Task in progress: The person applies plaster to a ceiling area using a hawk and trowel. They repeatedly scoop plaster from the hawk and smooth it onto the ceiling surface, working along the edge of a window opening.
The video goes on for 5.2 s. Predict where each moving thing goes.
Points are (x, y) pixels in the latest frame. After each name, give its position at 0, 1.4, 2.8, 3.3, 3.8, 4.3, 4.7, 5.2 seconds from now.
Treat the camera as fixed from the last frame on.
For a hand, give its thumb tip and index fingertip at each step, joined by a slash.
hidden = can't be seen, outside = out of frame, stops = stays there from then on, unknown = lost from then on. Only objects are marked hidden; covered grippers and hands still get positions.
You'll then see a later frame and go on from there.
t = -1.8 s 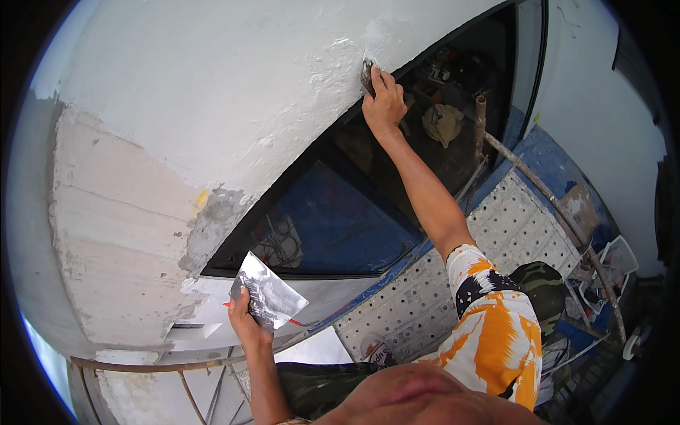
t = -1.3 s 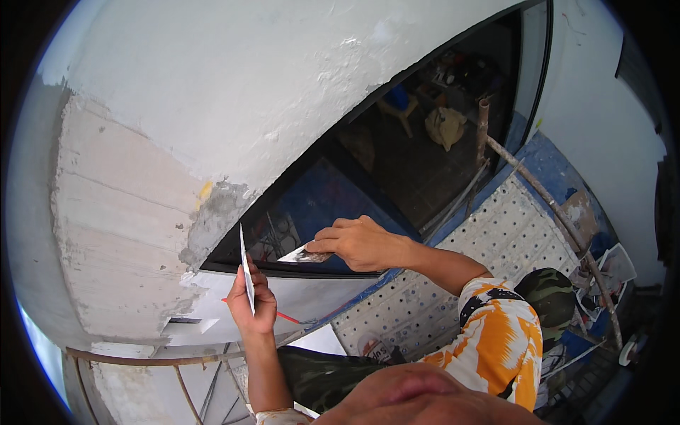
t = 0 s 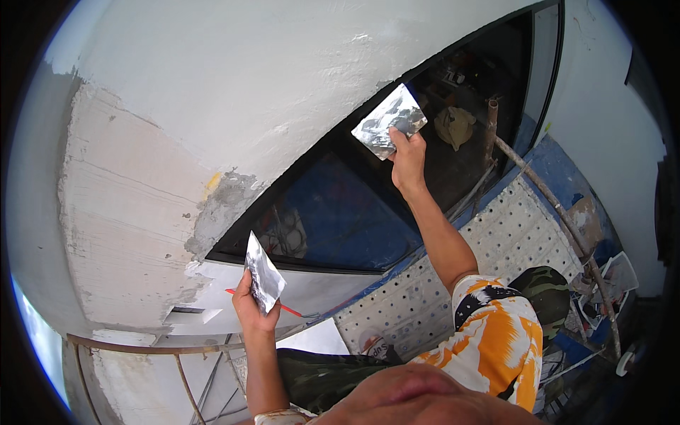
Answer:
wide metal plaster scraper: (262, 275) (268, 259) (263, 276) (265, 280) (269, 279) (270, 279) (289, 256) (249, 278)
small metal plaster scraper: (389, 121) (301, 244) (422, 69) (417, 68) (412, 107) (442, 71) (315, 196) (437, 72)
left hand: (247, 270)/(254, 264) (251, 260)/(254, 250) (241, 270)/(242, 262) (243, 275)/(244, 265) (246, 274)/(248, 264) (247, 273)/(250, 265) (268, 255)/(277, 248) (234, 273)/(241, 268)
right hand: (388, 132)/(384, 126) (319, 249)/(296, 247) (414, 88)/(417, 67) (415, 85)/(418, 67) (419, 98)/(410, 92) (451, 67)/(449, 62) (347, 200)/(325, 188) (434, 88)/(435, 72)

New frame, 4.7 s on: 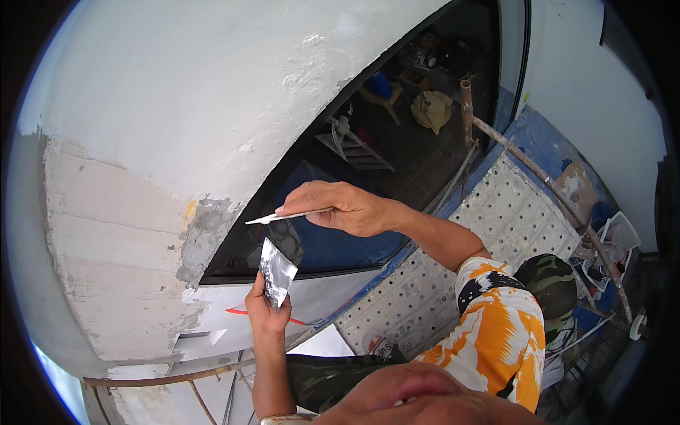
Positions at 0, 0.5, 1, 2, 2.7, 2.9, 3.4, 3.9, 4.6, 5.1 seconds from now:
wide metal plaster scraper: (276, 273) (240, 301) (249, 305) (241, 330) (314, 378) (309, 373) (313, 378) (328, 374) (311, 377) (312, 388)
small metal plaster scraper: (285, 216) (400, 61) (357, 62) (256, 262) (311, 244) (307, 246) (308, 241) (317, 233) (321, 235) (313, 273)
left hand: (255, 276)/(263, 268) (225, 299)/(230, 293) (231, 302)/(240, 294) (249, 348)/(241, 339) (322, 374)/(320, 372) (318, 370)/(318, 369) (321, 376)/(319, 373) (336, 375)/(334, 375) (324, 379)/(318, 372) (306, 389)/(305, 387)
right hand: (318, 215)/(293, 206) (399, 78)/(398, 61) (355, 81)/(363, 53) (254, 256)/(247, 263) (306, 238)/(303, 236) (303, 239)/(301, 239) (305, 235)/(302, 233) (315, 228)/(311, 227) (319, 230)/(315, 228) (306, 264)/(305, 263)

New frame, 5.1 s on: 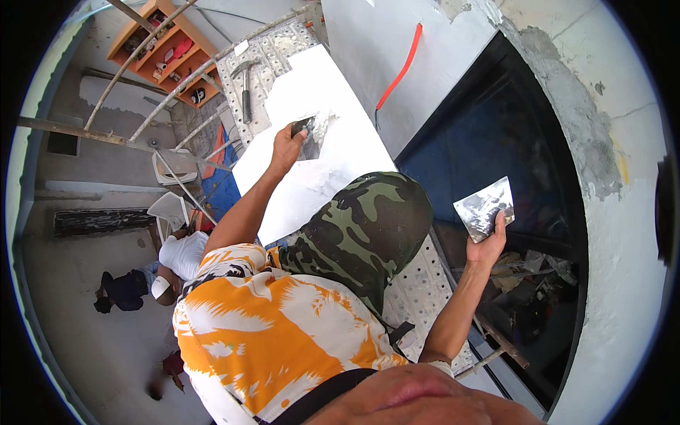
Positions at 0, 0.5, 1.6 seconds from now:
wide metal plaster scraper: (309, 137) (478, 159) (478, 151)
small metal plaster scraper: (484, 208) (480, 175) (491, 200)
left hand: (308, 129)/(310, 125) (453, 171)/(479, 166) (459, 166)/(482, 163)
right hand: (501, 212)/(496, 200) (490, 175)/(483, 164) (473, 209)/(496, 191)

